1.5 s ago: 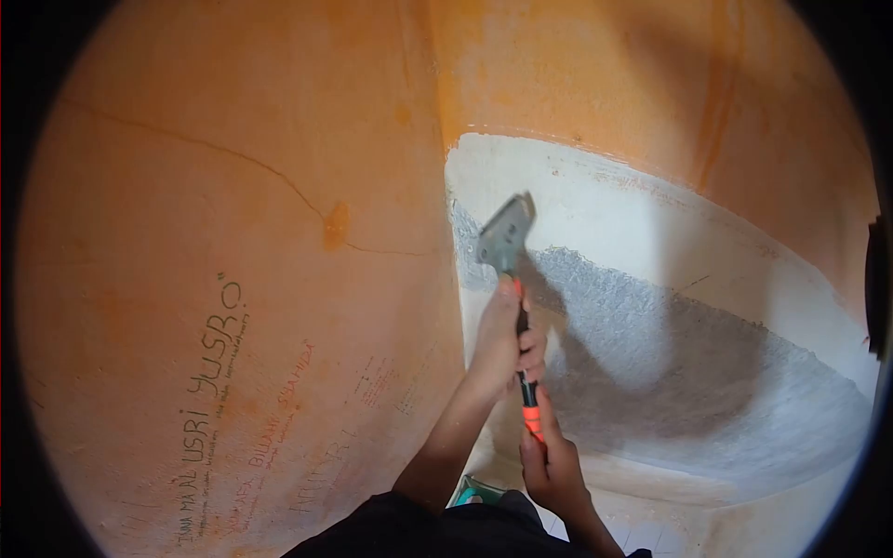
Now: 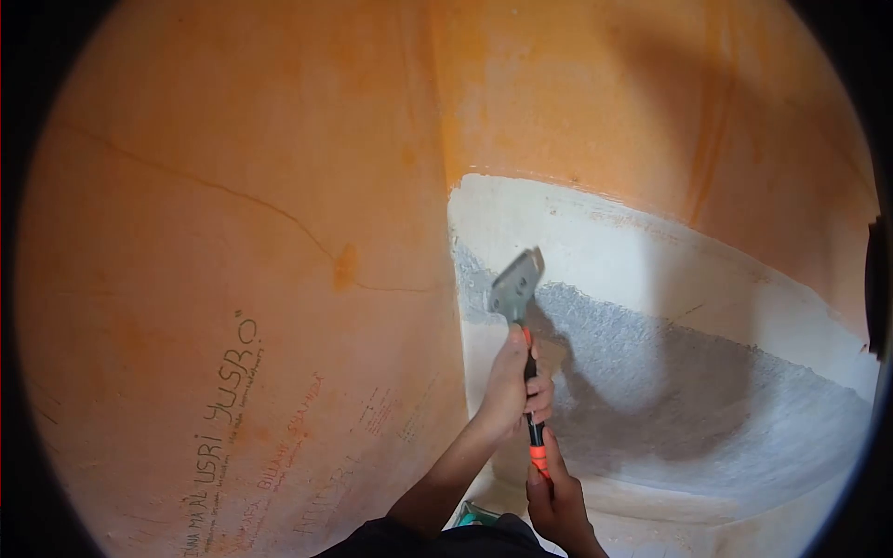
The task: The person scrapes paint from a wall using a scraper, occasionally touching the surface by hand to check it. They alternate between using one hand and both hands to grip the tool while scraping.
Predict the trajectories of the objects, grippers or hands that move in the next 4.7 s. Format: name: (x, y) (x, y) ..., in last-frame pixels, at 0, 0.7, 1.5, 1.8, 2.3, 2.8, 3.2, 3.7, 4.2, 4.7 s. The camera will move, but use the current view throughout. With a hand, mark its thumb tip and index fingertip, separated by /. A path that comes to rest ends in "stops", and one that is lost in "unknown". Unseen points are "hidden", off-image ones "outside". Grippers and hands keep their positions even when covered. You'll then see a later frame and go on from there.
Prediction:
metal paint scraper with black and orange handle: (527, 340) (526, 338) (523, 331) (523, 331) (522, 329) (508, 313) (508, 318) (495, 305) (519, 351) (592, 384)
left hand: (508, 323)/(537, 351) (504, 323)/(531, 351) (506, 316)/(533, 345) (505, 317)/(532, 346) (505, 315)/(532, 345) (491, 302)/(517, 332) (487, 303)/(516, 336) (474, 292)/(504, 320) (502, 336)/(527, 362) (586, 352)/(602, 375)
right hand: (532, 473)/(549, 428) (527, 477)/(543, 430) (525, 469)/(539, 422) (526, 471)/(542, 423) (526, 470)/(540, 424) (520, 462)/(533, 416) (507, 470)/(522, 419) (508, 462)/(522, 412) (514, 480)/(531, 439) (581, 478)/(560, 471)

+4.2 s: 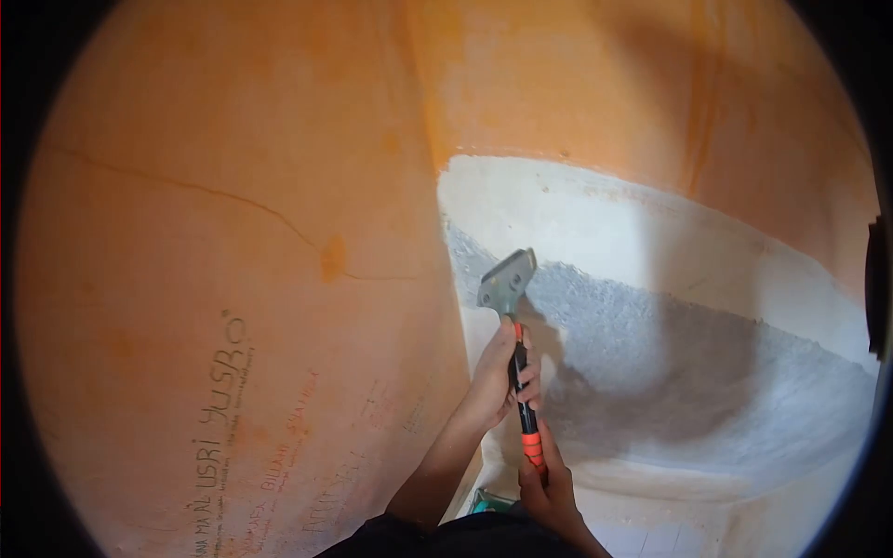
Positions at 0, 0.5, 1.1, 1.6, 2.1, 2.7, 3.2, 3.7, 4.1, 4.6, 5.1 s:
metal paint scraper with black and orange handle: (519, 335) (596, 364) (603, 334) (594, 314) (587, 314) (595, 320) (589, 322) (586, 325) (577, 331) (572, 334) (568, 335)
left hand: (501, 320)/(529, 346) (588, 332)/(606, 355) (580, 298)/(614, 327) (558, 288)/(602, 307) (547, 286)/(592, 301) (554, 289)/(598, 304) (550, 296)/(593, 315) (545, 292)/(589, 319) (544, 293)/(584, 323) (543, 298)/(580, 329) (529, 291)/(566, 317)
right hand: (522, 467)/(537, 424) (590, 462)/(568, 456) (626, 463)/(614, 467) (664, 453)/(661, 408) (657, 458)/(656, 410) (657, 465)/(658, 418) (644, 466)/(648, 418) (626, 474)/(633, 426) (600, 476)/(611, 432) stops

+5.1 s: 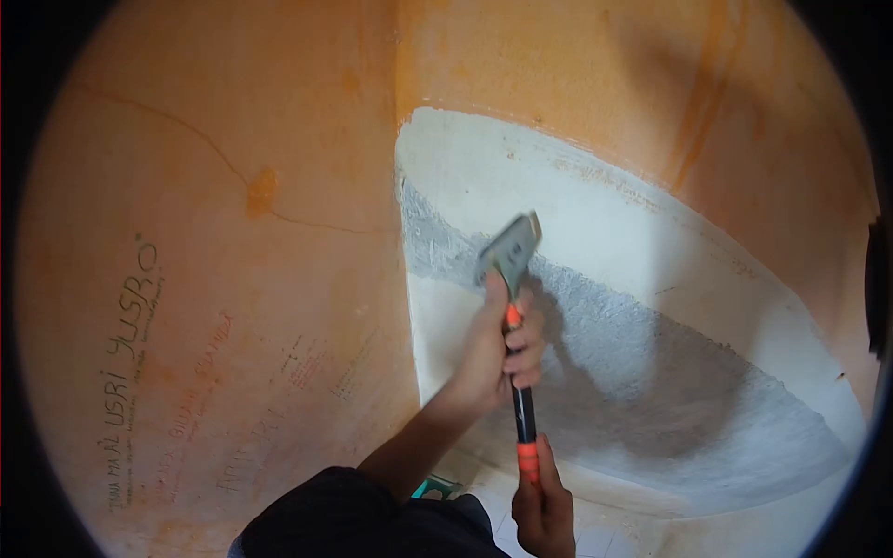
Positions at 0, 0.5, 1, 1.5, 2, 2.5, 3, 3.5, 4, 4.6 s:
metal paint scraper with black and orange handle: (513, 319) (499, 308) (502, 315) (493, 315) (483, 310) (480, 303) (475, 301) (469, 294) (463, 286) (454, 266)
left hand: (478, 265)/(514, 299) (471, 263)/(507, 301) (471, 264)/(510, 299) (465, 259)/(500, 298) (454, 252)/(489, 296) (449, 246)/(485, 289) (443, 240)/(481, 285) (443, 240)/(475, 287) (434, 229)/(468, 271) (426, 224)/(461, 268)
right hand: (523, 481)/(539, 435) (506, 475)/(528, 425) (500, 477)/(518, 431) (484, 471)/(503, 431) (485, 465)/(508, 419) (479, 460)/(500, 414) (474, 458)/(497, 414) (471, 456)/(493, 410) (468, 447)/(490, 397) (464, 446)/(486, 396)

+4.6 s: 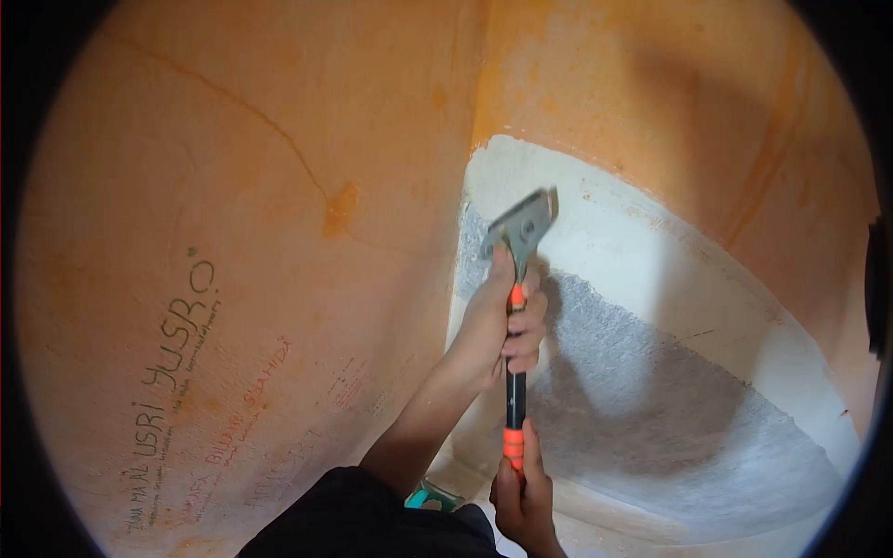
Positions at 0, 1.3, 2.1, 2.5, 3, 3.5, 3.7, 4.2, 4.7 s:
metal paint scraper with black and orange handle: (516, 299) (502, 296) (507, 270) (508, 278) (517, 252) (514, 268) (524, 271) (517, 274) (556, 374)
left hand: (496, 255)/(527, 302) (484, 236)/(515, 283) unknown
right hand: (506, 471)/(531, 424) (481, 456)/(504, 407) (528, 446)/(543, 394) (546, 450)/(554, 402) (549, 443)/(560, 394) (541, 441)/(552, 394) (540, 444)/(551, 398) (536, 441)/(545, 396) (532, 496)/(548, 462)

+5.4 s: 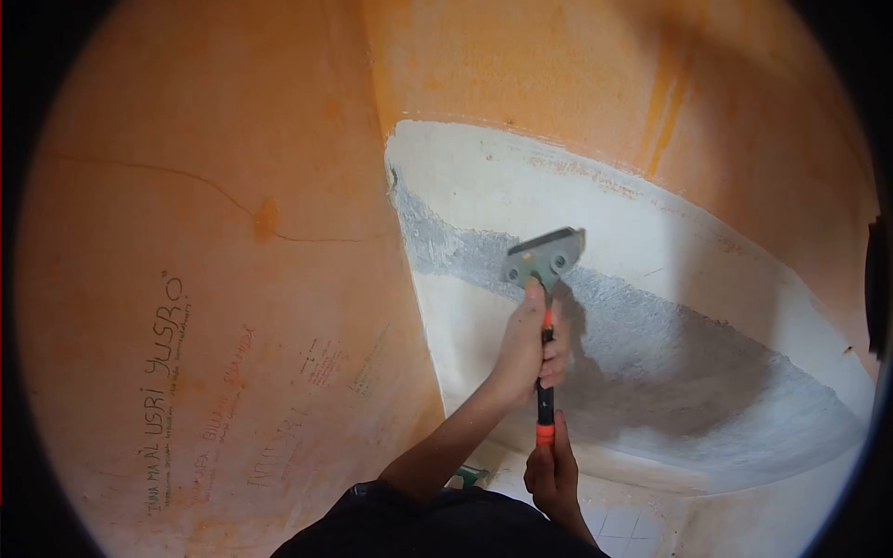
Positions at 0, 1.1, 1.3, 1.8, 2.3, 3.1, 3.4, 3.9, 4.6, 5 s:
metal paint scraper with black and orange handle: (547, 321) (565, 317) (563, 315) (564, 312) (569, 309) (541, 299) (564, 310) (555, 304) (550, 303) (524, 289)
left hand: (527, 283)/(557, 322) (505, 321)/(480, 291) (515, 312)/(455, 273) (540, 324)/(463, 280) unknown
right hand: (539, 453)/(556, 415) (578, 461)/(591, 424) (566, 458)/(583, 422) (578, 460)/(590, 423) (599, 459)/(613, 419) (594, 453)/(603, 412) (593, 452)/(604, 413) (599, 447)/(606, 409) (598, 453)/(606, 411) (588, 445)/(594, 402)

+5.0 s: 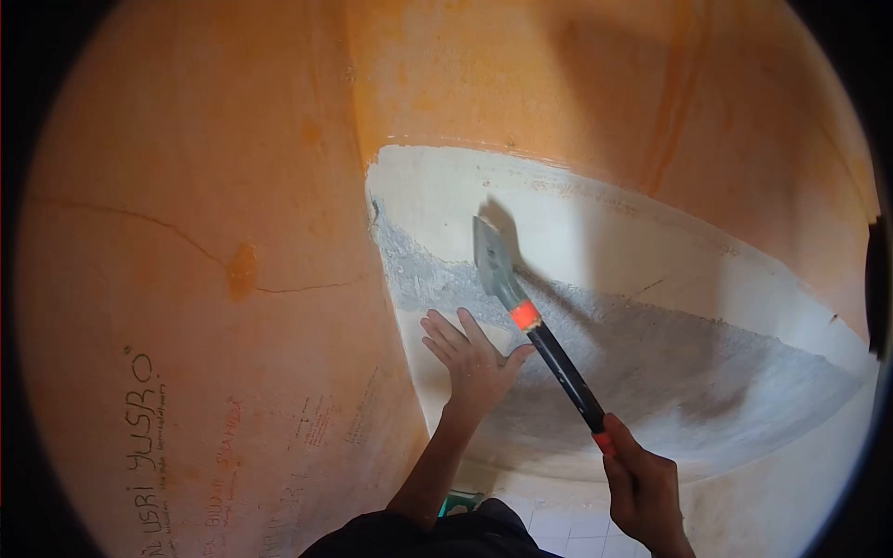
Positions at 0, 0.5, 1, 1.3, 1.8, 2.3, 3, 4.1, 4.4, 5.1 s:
metal paint scraper with black and orange handle: (526, 318) (516, 319) (531, 340) (523, 331) (528, 336) (508, 330) (464, 345) (464, 331) (461, 335) (462, 321)
left hand: (530, 349)/(457, 314) (520, 350)/(453, 312) (512, 332)/(544, 362) (510, 325)/(536, 357) (502, 326)/(543, 357) (486, 315)/(526, 329) (472, 317)/(481, 338) (457, 301)/(473, 336) (450, 305)/(469, 340) (449, 289)/(468, 325)
right hand: (614, 461)/(613, 419) (600, 458)/(600, 417) (544, 469)/(552, 429) (537, 462)/(544, 420) (555, 470)/(562, 424) (534, 466)/(540, 421) (444, 447)/(436, 453) (443, 451)/(448, 452) (448, 450)/(445, 452) (453, 449)/(451, 451)

